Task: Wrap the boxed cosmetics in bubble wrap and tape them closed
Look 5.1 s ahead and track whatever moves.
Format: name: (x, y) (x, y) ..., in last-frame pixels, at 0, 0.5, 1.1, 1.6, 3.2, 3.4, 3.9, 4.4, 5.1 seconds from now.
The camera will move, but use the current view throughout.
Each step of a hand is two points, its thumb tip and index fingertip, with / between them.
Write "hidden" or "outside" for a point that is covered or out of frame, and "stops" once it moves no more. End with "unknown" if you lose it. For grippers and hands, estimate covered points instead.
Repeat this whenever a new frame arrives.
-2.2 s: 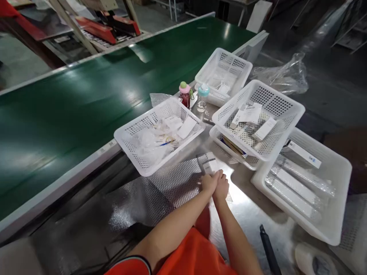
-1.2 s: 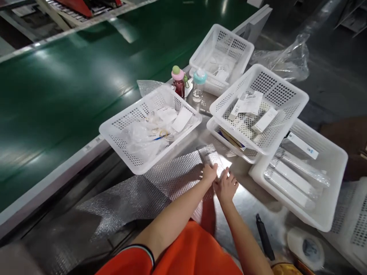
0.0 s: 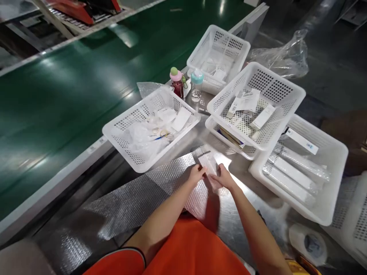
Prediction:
white cosmetic box in bubble wrap: (210, 168) (204, 168) (183, 177) (207, 169) (210, 175) (210, 175) (210, 175) (205, 170) (205, 173)
long bubble wrap sheet: (158, 189) (151, 191) (128, 205) (144, 196) (142, 198) (140, 198) (153, 201) (149, 202) hidden
black utility knife: (262, 220) (262, 220) (262, 220) (262, 220) (184, 166) (183, 164) (242, 240) (255, 239) (255, 239)
left hand: (207, 167)/(204, 169) (199, 172)/(199, 168) (167, 194)/(173, 184) (183, 196)/(190, 181) (174, 183)/(179, 165) (174, 183)/(179, 165) (178, 184)/(180, 166) (169, 189)/(177, 178) unknown
right hand: (212, 175)/(216, 171) (204, 177)/(212, 169) (179, 192)/(177, 185) (203, 177)/(205, 165) (185, 168)/(186, 170) (183, 165)/(185, 167) (243, 246)/(241, 243) (206, 184)/(208, 170) (203, 188)/(208, 174)

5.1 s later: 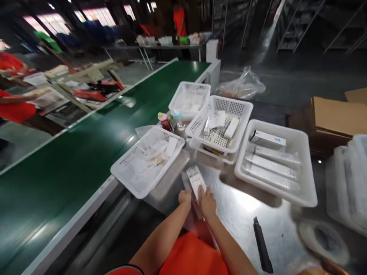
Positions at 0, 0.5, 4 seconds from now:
right hand: (198, 199)/(200, 185) (205, 212)/(210, 196) (296, 267)/(302, 262)

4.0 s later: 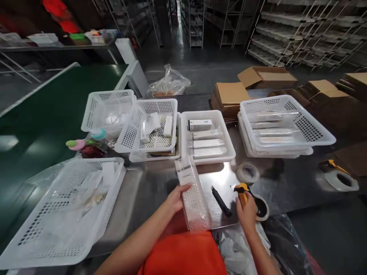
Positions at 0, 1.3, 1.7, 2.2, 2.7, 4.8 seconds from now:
white cosmetic box in bubble wrap: hidden (243, 153) (241, 152) (202, 115) (200, 122) hidden
right hand: (236, 198)/(239, 192) (241, 158)/(243, 160) (240, 157)/(242, 160) (206, 127)/(203, 119) (200, 130)/(199, 125) unknown

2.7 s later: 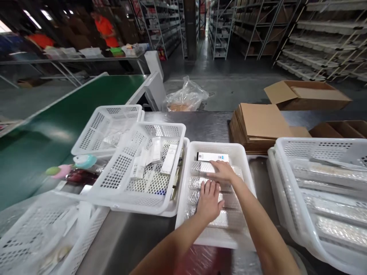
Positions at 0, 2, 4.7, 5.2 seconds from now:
white Chanel box with black trim: (213, 157) hidden outside outside

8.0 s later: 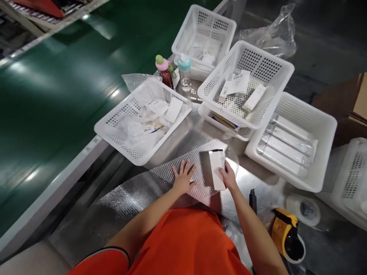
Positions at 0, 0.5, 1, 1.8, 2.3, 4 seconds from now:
white Chanel box with black trim: (216, 170) (209, 167) (243, 179) (207, 164) (207, 168) (213, 165)
long bubble wrap sheet: (169, 182) (160, 182) (165, 180) (164, 183) (159, 184) (186, 185)
right hand: (218, 166)/(220, 159) (212, 161)/(213, 161) (243, 172)/(230, 170) (204, 170)/(213, 159) (210, 170)/(216, 161) (215, 172)/(221, 165)

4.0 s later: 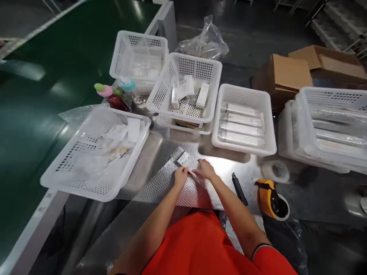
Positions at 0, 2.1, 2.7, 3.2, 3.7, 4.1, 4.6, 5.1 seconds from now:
white Chanel box with black trim: (190, 165) (183, 162) (181, 166) (191, 164) (191, 164) (191, 164) (186, 169) (174, 180)
long bubble wrap sheet: (158, 195) (146, 201) (140, 212) (145, 209) (141, 211) (142, 210) (134, 218) (114, 245)
right hand: (194, 170)/(198, 162) (191, 176)/(193, 164) (189, 177)/(191, 165) (195, 170)/(195, 161) (195, 170)/(195, 162) (196, 170)/(196, 162) (187, 177)/(189, 169) (170, 191)/(167, 182)

